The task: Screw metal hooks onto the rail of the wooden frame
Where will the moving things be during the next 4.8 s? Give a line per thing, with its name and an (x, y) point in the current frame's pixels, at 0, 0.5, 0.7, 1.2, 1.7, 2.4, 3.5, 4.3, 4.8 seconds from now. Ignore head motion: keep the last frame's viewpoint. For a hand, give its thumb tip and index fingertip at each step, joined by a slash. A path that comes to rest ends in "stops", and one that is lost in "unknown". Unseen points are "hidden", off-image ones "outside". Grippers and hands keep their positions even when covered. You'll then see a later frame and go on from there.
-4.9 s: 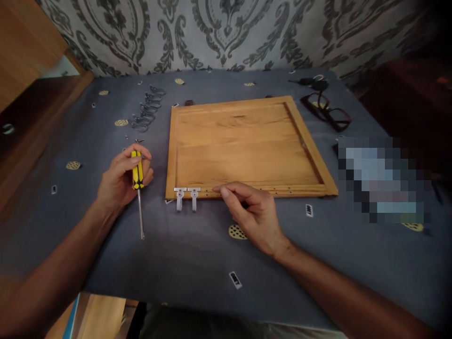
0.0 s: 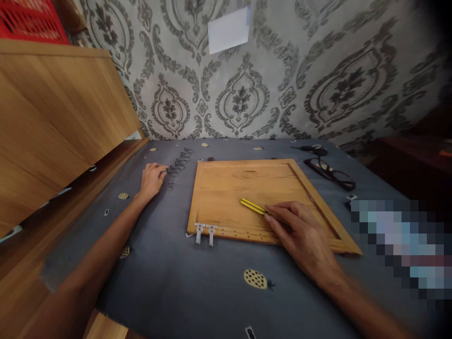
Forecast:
silver metal hook: hidden hidden hidden hidden (193, 189) (230, 244) (226, 238) stops
right hand: (269, 216)/(264, 211) (269, 216)/(263, 211) (268, 216)/(263, 212) (268, 216)/(263, 213) (260, 229)/(250, 221) (233, 262)/(224, 265) (226, 250)/(225, 261) (225, 248)/(222, 257) (225, 247)/(222, 257)

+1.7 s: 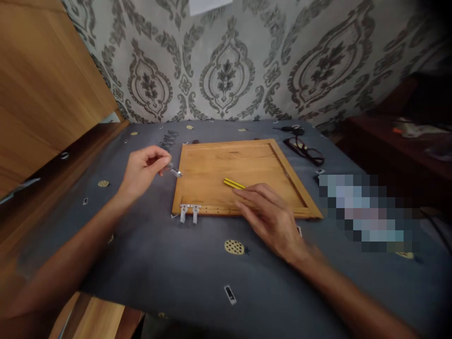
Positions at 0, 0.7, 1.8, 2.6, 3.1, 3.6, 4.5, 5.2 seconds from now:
silver metal hook: (175, 171) (210, 219) (209, 215) stops
left hand: (171, 159)/(170, 163) (217, 203)/(214, 206) (208, 232)/(205, 205) (206, 227)/(204, 204) (207, 227)/(207, 205) (209, 226)/(207, 208) stops
right hand: (239, 204)/(230, 197) (213, 234)/(204, 238) (209, 226)/(208, 236) (208, 224)/(205, 233) (208, 223)/(205, 233) (209, 223)/(207, 235) (211, 221)/(210, 233) (216, 221)/(209, 225)

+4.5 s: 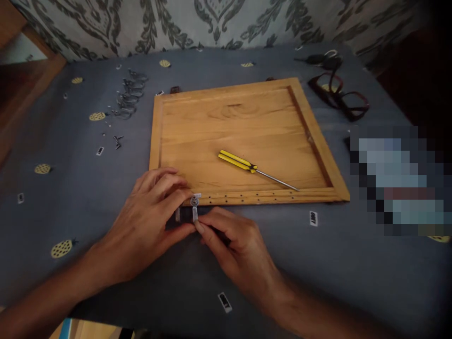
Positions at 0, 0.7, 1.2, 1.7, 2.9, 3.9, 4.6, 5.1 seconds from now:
right hand: (197, 222)/(195, 239) (204, 224)/(194, 227) (210, 217)/(197, 206) (208, 219)/(197, 206) stops

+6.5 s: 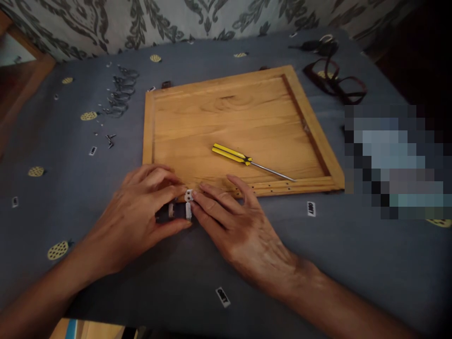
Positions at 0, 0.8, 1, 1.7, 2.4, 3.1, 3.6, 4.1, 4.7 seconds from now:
small screw: hidden hidden hidden hidden hidden (120, 142) (178, 179) (190, 191) (190, 192)
left hand: (189, 218)/(188, 195) (140, 166)/(147, 160) (138, 161)/(145, 157) (88, 123)/(81, 114) (101, 134)/(96, 126) (123, 143)/(117, 147) (177, 181)/(174, 185) (189, 189)/(184, 196) (188, 188)/(183, 195)

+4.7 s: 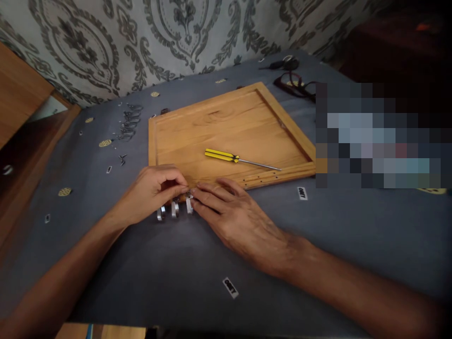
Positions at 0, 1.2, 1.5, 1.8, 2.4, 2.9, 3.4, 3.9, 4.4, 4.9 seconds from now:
left hand: (187, 187)/(184, 193) (190, 192)/(182, 201) (181, 183)/(185, 187) (183, 187)/(187, 186) (187, 190)/(190, 192) (186, 187)/(184, 190) (188, 189)/(186, 191) (187, 188)/(187, 193) (188, 189)/(187, 193) (189, 157)/(194, 155)

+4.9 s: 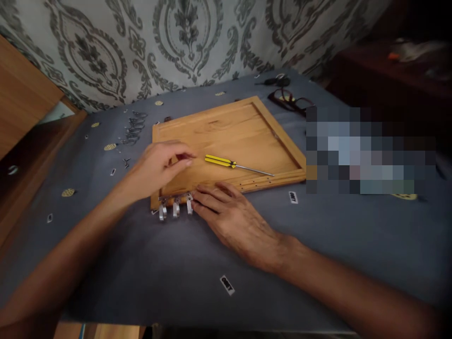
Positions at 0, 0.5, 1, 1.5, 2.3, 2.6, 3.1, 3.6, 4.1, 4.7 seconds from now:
yellow-handled screwdriver: (237, 166) (235, 164) (142, 183) (151, 189) (162, 184) (169, 182) (171, 178) (162, 179) stops
left hand: (191, 161)/(196, 160) (208, 161)/(211, 161) (119, 143)/(128, 142) (135, 162)/(141, 153) (146, 159)/(153, 151) (162, 156)/(165, 144) (163, 155)/(164, 135) (167, 160)/(165, 141) (167, 160)/(166, 140) (167, 160)/(172, 139)

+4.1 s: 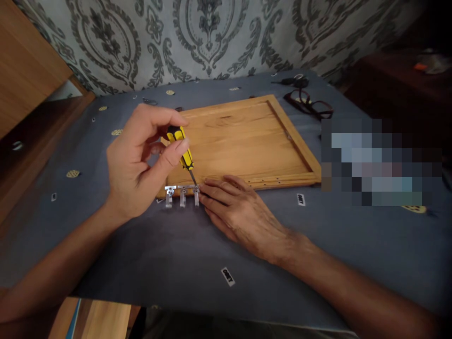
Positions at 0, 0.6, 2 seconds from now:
left hand: (187, 145)/(190, 124) (188, 146)/(199, 121) (184, 144)/(190, 123)

